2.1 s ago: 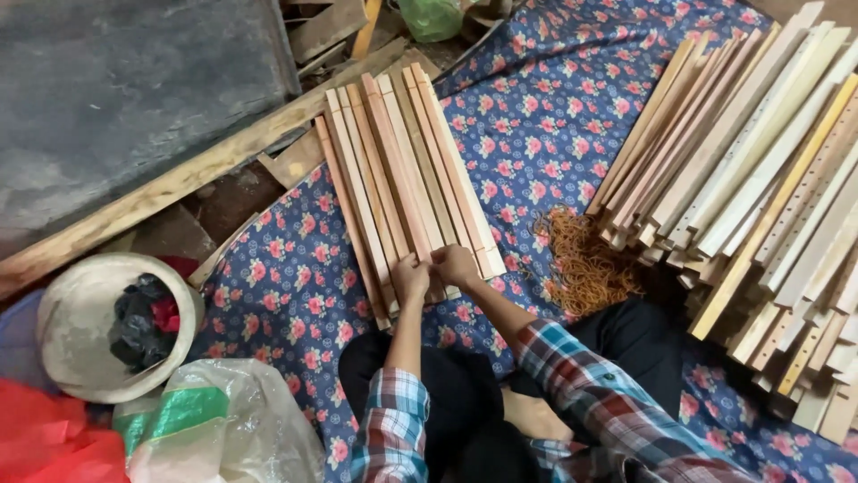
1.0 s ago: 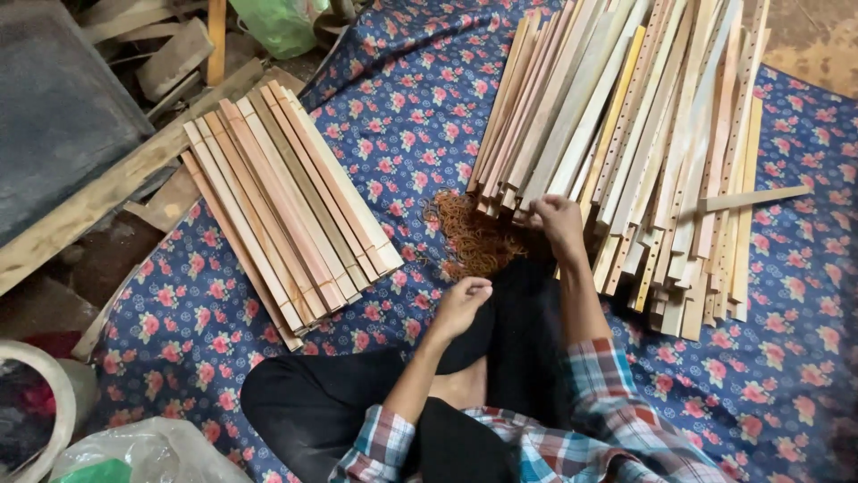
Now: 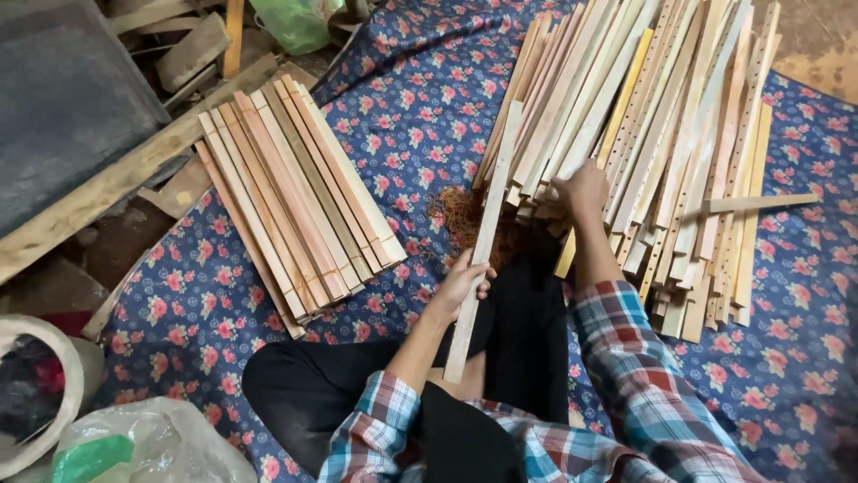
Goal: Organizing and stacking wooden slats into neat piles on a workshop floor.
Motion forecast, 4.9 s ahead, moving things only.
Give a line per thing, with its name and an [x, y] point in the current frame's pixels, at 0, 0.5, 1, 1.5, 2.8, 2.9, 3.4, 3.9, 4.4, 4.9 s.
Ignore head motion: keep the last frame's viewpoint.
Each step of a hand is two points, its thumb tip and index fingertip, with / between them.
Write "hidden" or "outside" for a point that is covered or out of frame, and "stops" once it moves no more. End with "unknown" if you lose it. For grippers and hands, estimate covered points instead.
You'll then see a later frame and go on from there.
pair of pale and grey wooden slats: [485, 241] [499, 237] [524, 241] [487, 231] [389, 336] [390, 336] [391, 336] [388, 333] [363, 345] [353, 350]
left hand: [487, 264]/[485, 248] [496, 257]/[497, 244] [519, 246]/[521, 250] [485, 277]/[477, 247] [445, 306]/[436, 280] [446, 307]/[436, 281] [445, 308]/[436, 283] [489, 255]/[482, 258] [462, 267]/[458, 272] [449, 267]/[447, 274]
right hand: [549, 180]/[583, 174] [581, 177]/[571, 190] [500, 325]/[496, 340] [517, 268]/[525, 302] [503, 238]/[520, 216] [501, 237]/[519, 215] [502, 238]/[521, 217] [498, 234]/[516, 218] [480, 251]/[482, 254] [486, 253]/[482, 247]

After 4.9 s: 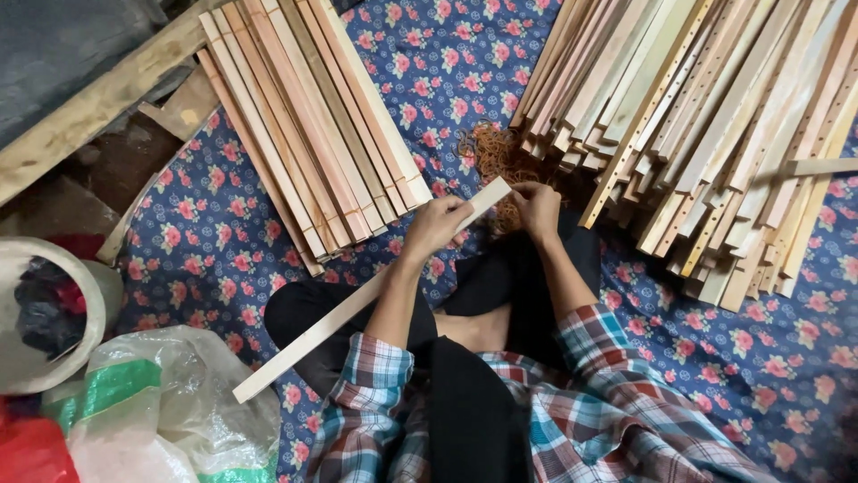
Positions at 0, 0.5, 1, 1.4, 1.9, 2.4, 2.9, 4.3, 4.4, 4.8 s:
pair of pale and grey wooden slats: [373, 290] [371, 289] [364, 296] [367, 297] [367, 300] [362, 305] [362, 307] [361, 321] [356, 327] [243, 221]
orange rubber band: [515, 195] [498, 208] [536, 239] [492, 217] [498, 213] [506, 209] [509, 206] [472, 239] [466, 239] [456, 285]
left hand: [476, 209]/[472, 216] [473, 211]/[469, 217] [454, 216]/[458, 220] [462, 225]/[465, 227] [459, 231]/[464, 232] [459, 233]/[462, 235] [461, 238]/[465, 240] [466, 244]/[466, 233] [459, 245]/[461, 235] [442, 290]/[432, 264]
right hand: [511, 196]/[508, 190] [485, 212]/[487, 205] [515, 212]/[523, 199] [496, 220]/[491, 213] [504, 213]/[507, 216] [502, 214]/[501, 211] [512, 207]/[506, 184] [515, 210]/[498, 203] [529, 219]/[503, 202] [459, 307]/[451, 298]

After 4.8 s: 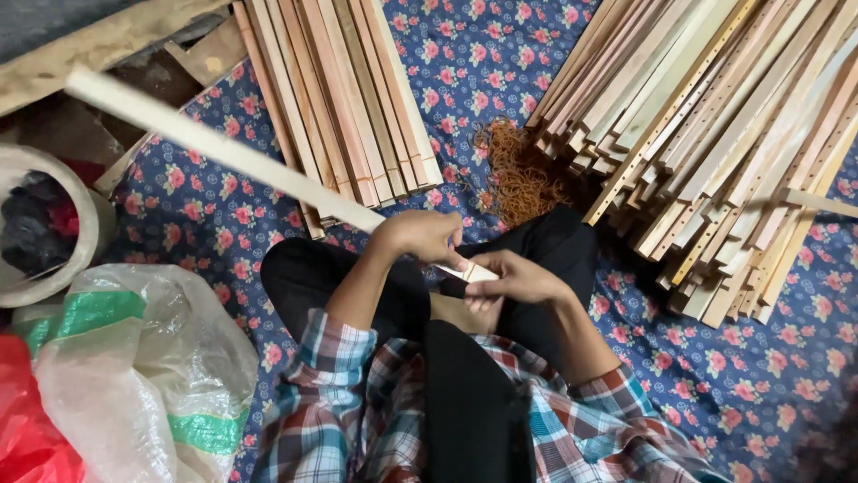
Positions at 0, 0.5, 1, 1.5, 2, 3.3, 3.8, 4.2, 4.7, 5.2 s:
pair of pale and grey wooden slats: [275, 174] [399, 123] [431, 135] [434, 137] [448, 147] [427, 232] [412, 247] [412, 251] [412, 264] [408, 268]
orange rubber band: [469, 271] [462, 267] [457, 283] [456, 284] [444, 294] [307, 329] [294, 334] [296, 331] [289, 340] [281, 343]
left hand: [457, 273]/[448, 248] [433, 149]/[423, 152] [455, 160]/[457, 173] [459, 164]/[460, 173] [470, 176]/[466, 183] [477, 212]/[459, 195] [501, 190]/[489, 198] [496, 195]/[487, 203] [505, 213]/[496, 218] [502, 221]/[497, 224]
right hand: [469, 293]/[461, 284] [457, 281]/[447, 274] [460, 266]/[437, 262] [456, 266]/[440, 276] [456, 283]/[439, 265] [545, 130]/[555, 99] [508, 195]/[510, 190] [522, 201]/[521, 196] [536, 202]/[538, 201] [562, 192]/[573, 160]

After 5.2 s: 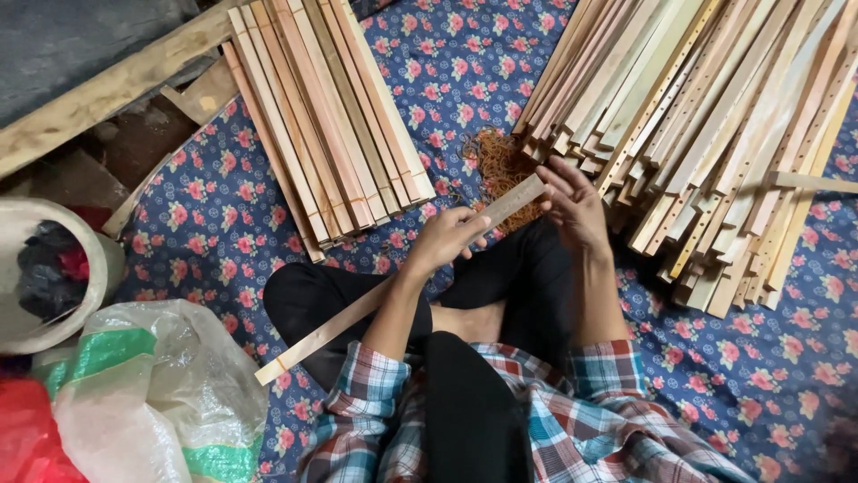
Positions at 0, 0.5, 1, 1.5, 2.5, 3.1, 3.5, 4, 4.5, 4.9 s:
pair of pale and grey wooden slats: [401, 279] [397, 279] [398, 275] [382, 294] [422, 123] [451, 134] [441, 136] [377, 112] [338, 107] [333, 97]
orange rubber band: [282, 364] [276, 366] [295, 384] [243, 363] hidden hidden hidden outside outside outside
orange rubber band: [547, 196] [494, 205] [514, 212] [503, 235] [470, 244] [471, 270] [468, 285] [413, 237] hidden hidden
left hand: [489, 225]/[485, 228] [483, 221]/[479, 225] [462, 206]/[463, 207] [487, 251]/[478, 254] [478, 233]/[456, 209] [482, 245]/[463, 219] [474, 257]/[458, 233] [416, 214]/[397, 190] [368, 180]/[349, 161] [365, 166]/[345, 149]
right hand: [548, 190]/[556, 158] [494, 231]/[497, 198] [554, 238]/[556, 209] [547, 219]/[544, 191] [477, 275]/[472, 255] [473, 274]/[465, 272] [467, 285]/[462, 288] [406, 233]/[405, 216] [374, 197]/[374, 182] [371, 184]/[363, 176]

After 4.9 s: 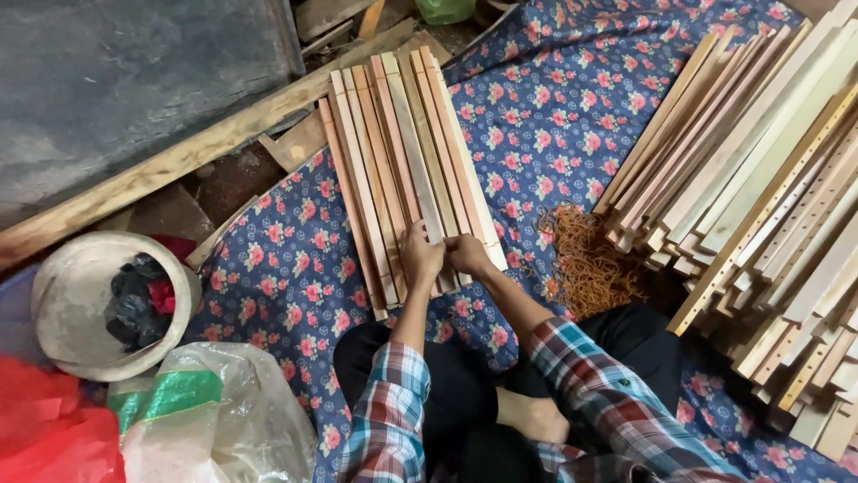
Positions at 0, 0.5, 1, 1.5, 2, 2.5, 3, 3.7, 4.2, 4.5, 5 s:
pair of cream and tan wooden slats: hidden hidden [741, 142] [741, 142] [736, 133] [760, 117] [767, 124] [768, 139] [726, 154] [729, 168] [716, 238]
orange rubber band: [393, 74] [410, 84] [425, 94] [425, 94] [425, 94] hidden hidden hidden hidden hidden hidden
left hand: [444, 245]/[426, 225] [454, 260]/[434, 238] [581, 366]/[575, 351] [603, 335]/[596, 322] [610, 337]/[604, 323] [635, 249]/[637, 238] [677, 218]/[676, 219] [657, 227]/[644, 234] [642, 227]/[639, 227] [632, 246]/[630, 239] [646, 318]/[625, 295]
right hand: [445, 260]/[438, 250] [457, 279]/[457, 263] [648, 225]/[673, 214] [629, 211]/[663, 210] [649, 209]/[656, 208] [670, 212]/[688, 204] [679, 211]/[678, 207] [642, 249]/[642, 249] [665, 220]/[685, 221] [683, 246]/[682, 254] [605, 335]/[611, 335]

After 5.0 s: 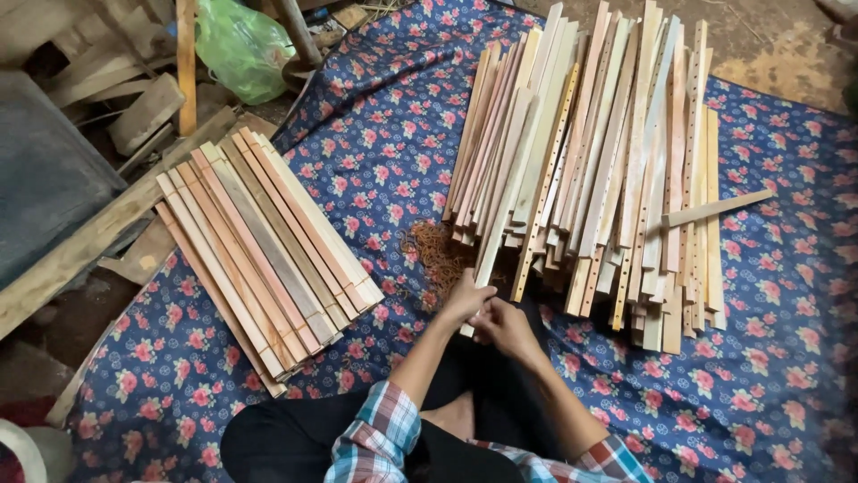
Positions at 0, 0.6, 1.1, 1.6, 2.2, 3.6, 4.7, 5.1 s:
pair of cream and tan wooden slats: [500, 212] [466, 279] [467, 289] [469, 286] [434, 303] [387, 324] [331, 385] [328, 390]
left hand: [502, 294]/[485, 281] [404, 389]/[396, 372] [396, 394]/[385, 379] [394, 393]/[381, 379] [340, 406]/[329, 372] [405, 316]/[401, 283] [389, 326]/[395, 323] [394, 330]/[400, 326]
right hand: [470, 323]/[477, 321] [503, 215]/[522, 198] [511, 219]/[526, 202] [519, 215]/[540, 196] [492, 232]/[552, 189] [456, 239]/[510, 197] [401, 350]/[406, 344] [394, 377]/[385, 369]

